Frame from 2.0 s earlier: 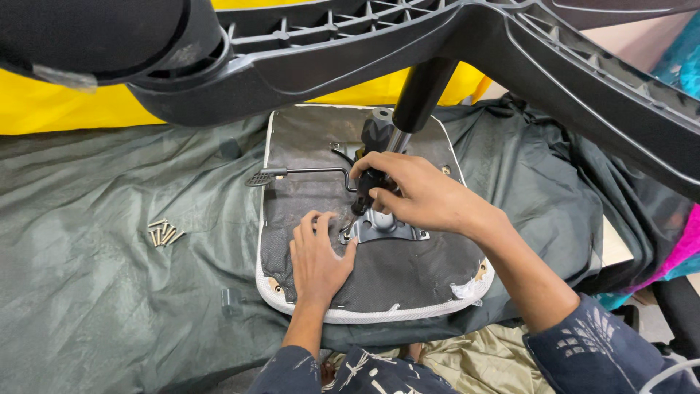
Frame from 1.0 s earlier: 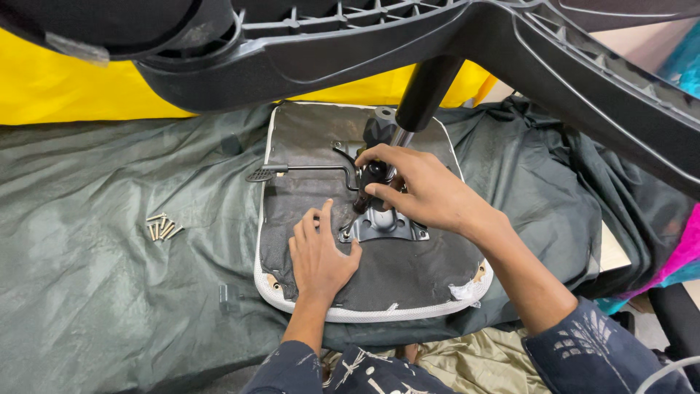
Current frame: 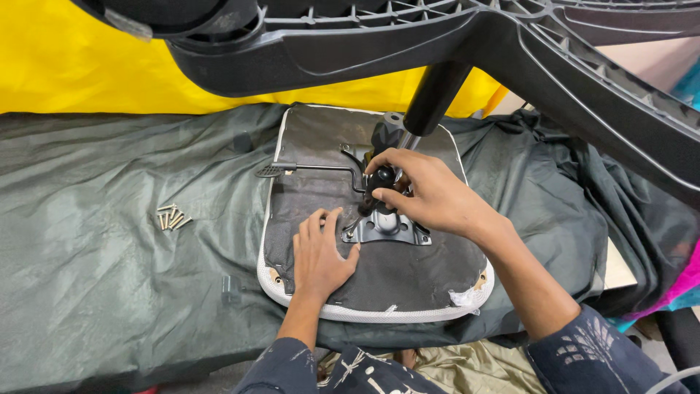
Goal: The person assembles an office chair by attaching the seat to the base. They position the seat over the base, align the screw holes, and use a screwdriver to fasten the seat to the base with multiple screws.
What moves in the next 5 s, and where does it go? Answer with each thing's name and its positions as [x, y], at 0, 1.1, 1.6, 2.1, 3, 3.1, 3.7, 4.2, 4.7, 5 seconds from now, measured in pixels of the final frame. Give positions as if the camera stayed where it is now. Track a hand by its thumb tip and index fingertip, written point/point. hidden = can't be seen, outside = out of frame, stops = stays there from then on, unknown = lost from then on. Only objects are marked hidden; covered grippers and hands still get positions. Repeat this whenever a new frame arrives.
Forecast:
black-handled screwdriver: [372, 195] [371, 198] [372, 197] [384, 201] [393, 199] [389, 196] [393, 213] [393, 193] [403, 191] [394, 188]
left hand: [357, 248]/[337, 209] [356, 238]/[341, 217] [356, 230]/[344, 226] [351, 231]/[347, 224] [371, 257]/[353, 231] [372, 259]/[354, 232] [368, 235]/[360, 225] [377, 225]/[369, 221] stops
right hand: [377, 196]/[371, 169] [369, 191]/[376, 165] [388, 197]/[369, 175] [399, 195]/[383, 171] [406, 193]/[388, 169] [403, 184]/[393, 156] [395, 211]/[391, 180] [398, 188]/[388, 160] [392, 186]/[394, 155] [380, 186]/[399, 156]

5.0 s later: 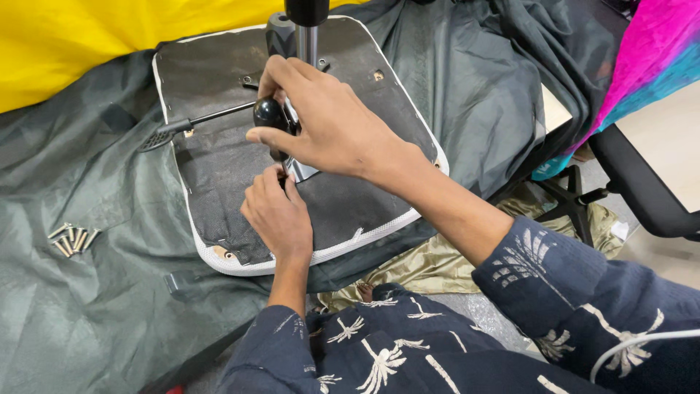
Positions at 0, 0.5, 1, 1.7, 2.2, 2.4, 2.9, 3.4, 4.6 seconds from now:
black-handled screwdriver: [273, 134] [269, 139] [278, 136] [274, 139] [287, 144] [288, 135] [273, 147] [279, 139] [277, 142]
left hand: [293, 177]/[282, 171] [292, 179]/[280, 171] [294, 179]/[282, 173] [291, 180]/[279, 173] [290, 175]/[281, 175] [290, 177]/[280, 171] [293, 182]/[281, 179] [293, 185]/[282, 177] [288, 190]/[275, 185]
right hand: [256, 137]/[263, 91] [256, 136]/[243, 108] [278, 135]/[258, 104] [256, 131]/[269, 95] [290, 151]/[263, 123] [282, 139]/[278, 106] [278, 138]/[261, 104] [275, 143]/[259, 119] [283, 132]/[299, 90]

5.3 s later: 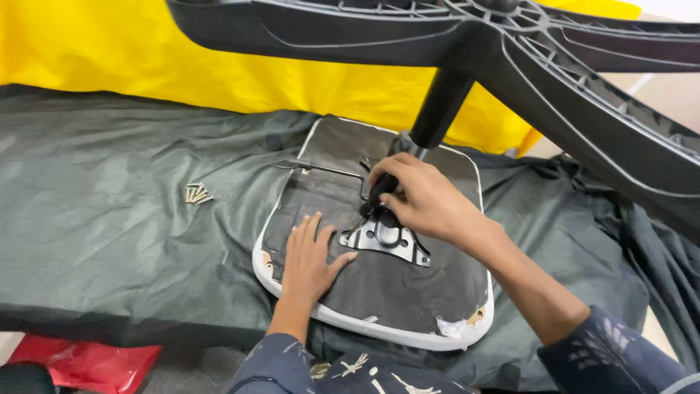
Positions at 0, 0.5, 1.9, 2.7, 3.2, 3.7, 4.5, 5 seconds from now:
black-handled screwdriver: [373, 200] [376, 203] [369, 203] [354, 198] [361, 197] [341, 196] [348, 196] [355, 199]
left hand: [348, 251]/[324, 221] [349, 264]/[329, 226] [345, 267]/[318, 216] [341, 263]/[314, 214] [340, 258]/[314, 215] [335, 244]/[331, 221] [342, 241]/[336, 232] [344, 242]/[337, 232]
right hand: [375, 192]/[368, 173] [382, 201]/[371, 178] [384, 203]/[373, 175] [357, 183]/[367, 165] [369, 193]/[370, 173] [354, 204]/[356, 175] [353, 196]/[367, 174] [357, 191]/[377, 170]

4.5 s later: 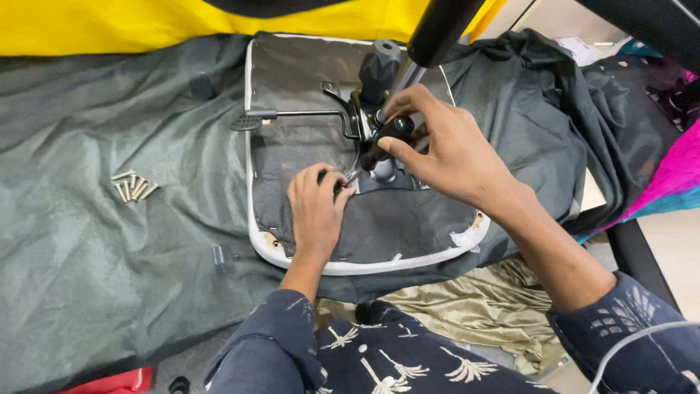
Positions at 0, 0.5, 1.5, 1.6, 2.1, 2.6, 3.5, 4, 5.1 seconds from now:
black-handled screwdriver: [377, 152] [384, 153] [392, 149] [392, 152] [387, 156] [388, 156] [389, 157] stops
right hand: [385, 151]/[395, 119] [387, 144]/[402, 111] [405, 132]/[424, 116] [402, 135]/[423, 115] [392, 142]/[412, 117] [399, 147]/[401, 126] [416, 153]/[405, 124] [419, 157]/[403, 129] [401, 154]/[406, 120]

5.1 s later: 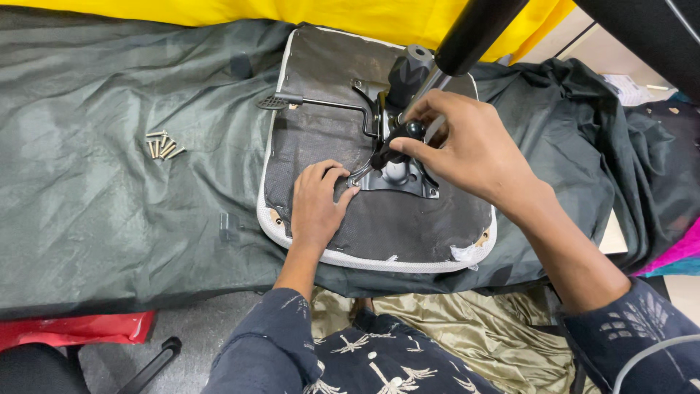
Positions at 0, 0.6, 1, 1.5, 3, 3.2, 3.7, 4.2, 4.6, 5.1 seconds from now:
black-handled screwdriver: [387, 152] [389, 148] [385, 152] [384, 148] [382, 147] [386, 145] [390, 147] [389, 152] [399, 162] [399, 158]
left hand: [353, 191]/[344, 175] [354, 190]/[344, 174] [353, 190]/[343, 174] [352, 189]/[343, 173] [346, 204]/[343, 173] stops
right hand: [397, 147]/[408, 114] [398, 142]/[397, 112] [389, 148]/[396, 111] [387, 137]/[405, 108] [401, 151]/[399, 122] [403, 147]/[404, 114] [405, 151]/[395, 119] [388, 146]/[413, 119] [406, 167]/[406, 134] [417, 156]/[410, 126]

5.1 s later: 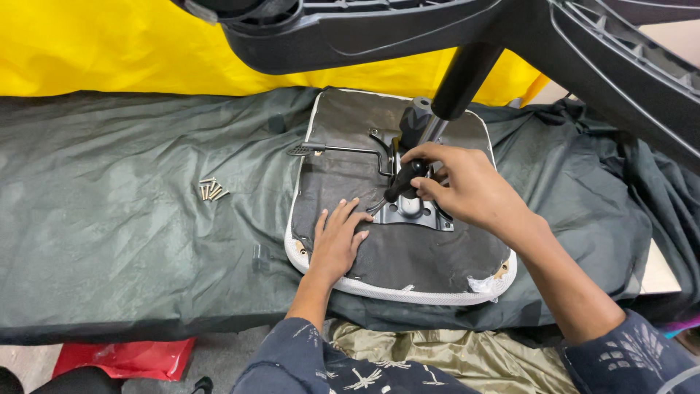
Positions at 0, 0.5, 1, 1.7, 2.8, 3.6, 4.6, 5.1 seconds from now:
black-handled screwdriver: [399, 185] [393, 181] [390, 177] [385, 173] [386, 171] [385, 179] stops
left hand: [363, 233]/[367, 217] [361, 235]/[371, 219] [364, 235]/[373, 217] [375, 219]/[365, 205] stops
right hand: [414, 182]/[407, 157] [406, 181]/[401, 151] [400, 176]/[392, 145] [399, 171]/[379, 143] [383, 167]/[392, 141] [396, 172]/[391, 142] [376, 167]/[398, 149] [390, 172]/[381, 145]

